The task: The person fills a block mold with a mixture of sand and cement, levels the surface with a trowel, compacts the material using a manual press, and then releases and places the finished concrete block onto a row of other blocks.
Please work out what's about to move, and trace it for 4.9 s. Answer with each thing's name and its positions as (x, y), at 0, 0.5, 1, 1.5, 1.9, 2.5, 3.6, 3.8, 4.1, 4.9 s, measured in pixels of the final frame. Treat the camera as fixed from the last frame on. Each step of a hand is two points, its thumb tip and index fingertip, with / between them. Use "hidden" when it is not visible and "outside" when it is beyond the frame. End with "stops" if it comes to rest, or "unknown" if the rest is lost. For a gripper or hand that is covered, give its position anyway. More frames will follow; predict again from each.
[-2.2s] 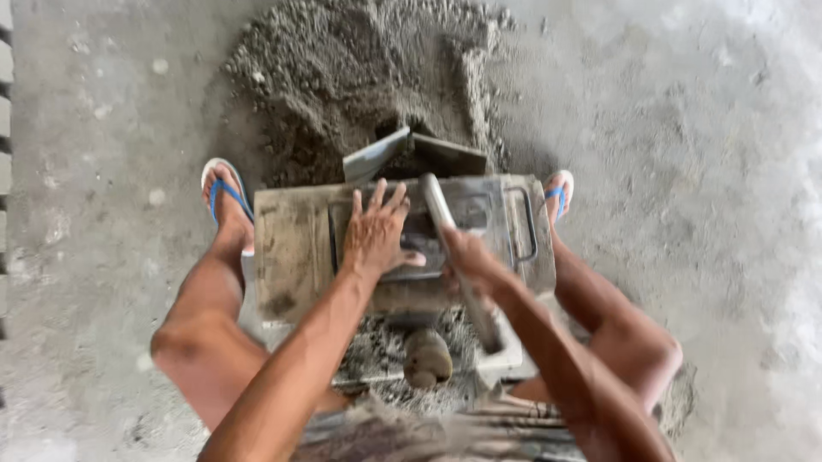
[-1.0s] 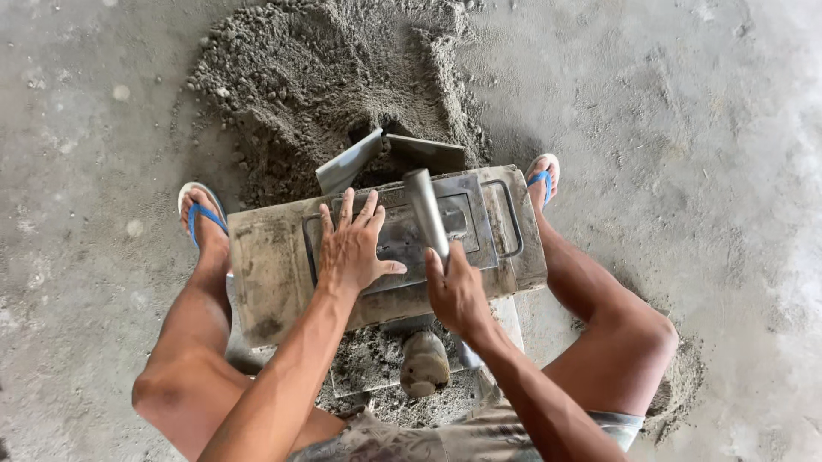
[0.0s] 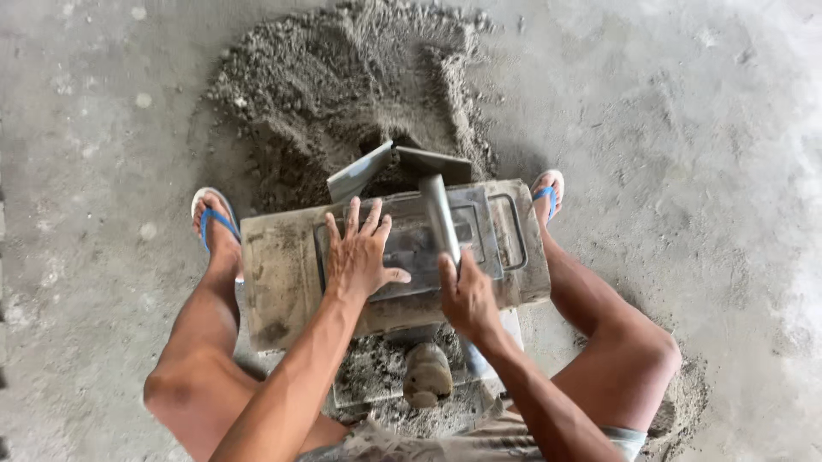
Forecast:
steel pipe: (448, 250) (465, 279) (525, 242) stops
metal block mold with two handles: (414, 246) (414, 246) (420, 252) (425, 240) (424, 261) (446, 387) (425, 337) stops
metal mold lid with raised ridge: (414, 244) (414, 244) (414, 244) (425, 241) (423, 252) (448, 388) (474, 391) (473, 396) (483, 407) (246, 266)
left hand: (409, 285)/(388, 225) (418, 279)/(391, 220) (331, 223)/(327, 235) (335, 225)/(329, 235) (324, 232)/(333, 255) (366, 320)/(366, 337) (434, 382)/(426, 380) (490, 436)/(472, 384) (489, 433)/(474, 385) (300, 271)/(260, 266)
right hand: (439, 255)/(440, 280) (454, 263)/(454, 290) (539, 264)/(539, 281) (507, 203)/(505, 209) (497, 192)/(493, 200) (550, 357)/(542, 364) (551, 383)/(539, 357) (528, 419)/(532, 380) (529, 422)/(534, 383) (306, 251)/(287, 221)

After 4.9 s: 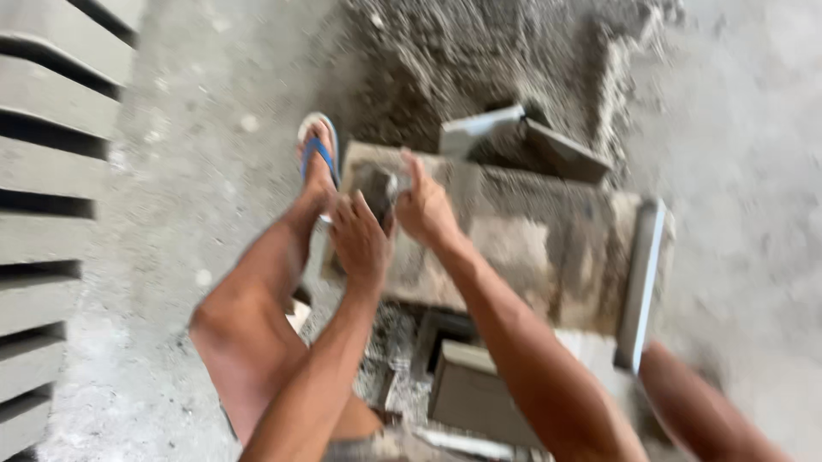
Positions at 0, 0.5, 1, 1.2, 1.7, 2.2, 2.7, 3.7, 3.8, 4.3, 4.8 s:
metal mold lid with raised ridge: (370, 205) (394, 264) stops
gray concrete block: (478, 398) (494, 399) (494, 331) (517, 287) hidden hidden outside outside outside outside outside
left hand: (395, 227)/(358, 207) (432, 341)/(447, 359) (360, 269)/(395, 280) (325, 244)/(395, 237) unknown
right hand: (414, 209)/(406, 169) (621, 399)/(591, 391) (568, 306)/(555, 285) (636, 238)/(604, 254) unknown

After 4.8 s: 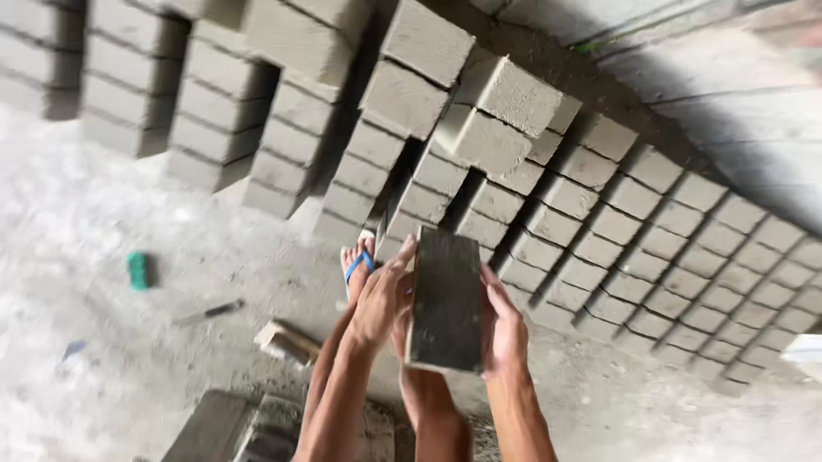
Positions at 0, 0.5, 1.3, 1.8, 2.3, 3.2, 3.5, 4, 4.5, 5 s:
dark rectangular base plate: (446, 299) outside outside outside outside outside stops
left hand: (400, 268)/(415, 246) outside outside outside outside outside outside outside outside outside
right hand: (496, 290)/(482, 271) outside outside outside outside outside outside outside outside outside

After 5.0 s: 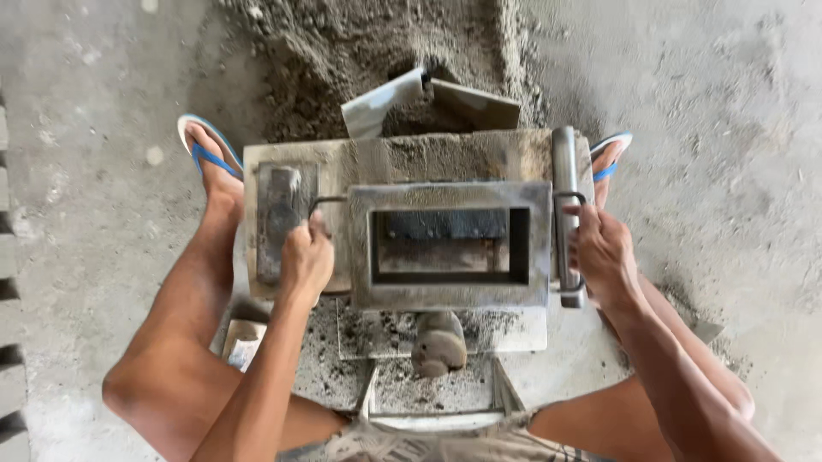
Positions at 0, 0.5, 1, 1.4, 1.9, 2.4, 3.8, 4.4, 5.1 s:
metal block mold with two handles: (448, 245) (456, 207) stops
flat gray scraper: (381, 104) (378, 37) outside outside (355, 15) (366, 64) (421, 27) (496, 128) outside
flat gray scraper: (475, 104) (475, 104) (478, 66) (556, 86) (512, 86) (464, 91) (527, 40) (484, 241) (430, 108)
left hand: (321, 224)/(332, 250) (358, 98)/(348, 95) (380, 56)/(375, 62) (462, 10)/(459, 20) (336, 83)/(329, 85) (370, 123)/(369, 131) (395, 134)/(400, 103) (447, 165)/(446, 172) (351, 52)/(339, 52)
right hand: (586, 217)/(560, 227) (542, 95)/(544, 87) (499, 72)/(498, 68) (561, 76)/(566, 82) (522, 81)/(529, 85) (466, 100)/(459, 114) (555, 92)/(533, 88) (530, 228)/(523, 237) (439, 100)/(436, 103)

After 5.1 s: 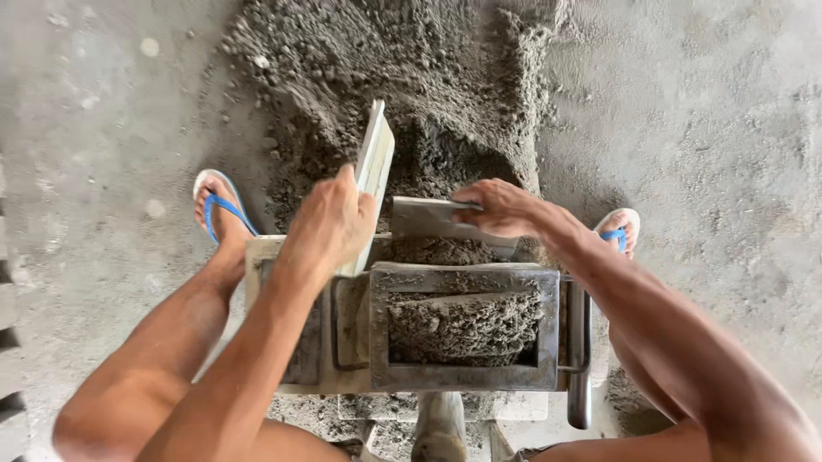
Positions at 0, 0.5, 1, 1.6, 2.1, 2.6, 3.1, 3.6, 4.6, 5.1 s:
flat gray scraper: (370, 180) (399, 232) (421, 269) (424, 146) (397, 154) (385, 150) (378, 167) (424, 250) (469, 256) (414, 264)
flat gray scraper: (443, 221) (448, 272) (525, 278) (519, 230) (416, 232) (470, 223) (458, 230) (466, 288) (476, 329) (508, 261)
left hand: (362, 209)/(349, 189) (392, 345)/(379, 314) (425, 400)/(414, 365) (394, 206)/(402, 183) (376, 165)/(381, 156) (367, 170)/(369, 155) (362, 197)/(360, 174) (404, 366)/(397, 327) (420, 348)/(444, 316) (427, 395)/(407, 349)
right hand: (454, 223)/(449, 217) (494, 341)/(453, 323) (567, 413)/(547, 364) (561, 270)/(551, 246) (434, 211)/(440, 218) (481, 201)/(479, 205) (470, 230)/(468, 231) (519, 350)/(477, 330) (551, 397)/(522, 377) (550, 385)/(538, 337)

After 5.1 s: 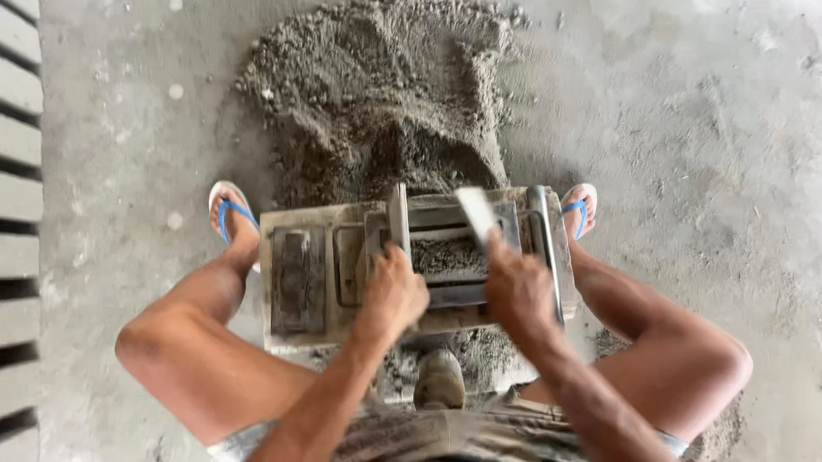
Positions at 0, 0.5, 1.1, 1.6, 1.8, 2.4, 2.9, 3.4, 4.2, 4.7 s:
steel pipe: (546, 254) (546, 254) (546, 254) (546, 254) (546, 254) (546, 254) hidden hidden (572, 307) (569, 207)
flat gray scraper: (399, 225) (441, 236) (324, 208) (383, 138) stops
flat gray scraper: (479, 221) (452, 277) (538, 186) (436, 118) stops
wooden tamper with handle: hidden hidden hidden hidden hidden outside (227, 426) (235, 276) (476, 234) (469, 244)
left hand: (413, 287)/(394, 261) (405, 264)/(428, 244) (326, 206)/(315, 207) (343, 204)/(344, 227) (336, 233)/(346, 256) (179, 310)/(188, 300) (262, 398)/(247, 397) (297, 268)/(269, 237) (513, 268)/(490, 233) (501, 270)/(477, 228)
right hand: (511, 272)/(498, 241) (508, 281)/(491, 279) (530, 194)/(540, 202) (541, 210)/(541, 208) (539, 233)/(534, 229) (194, 285)/(223, 286) (177, 373)/(190, 376) (476, 239)/(474, 230) (574, 293)/(560, 314) (571, 210)/(556, 231)

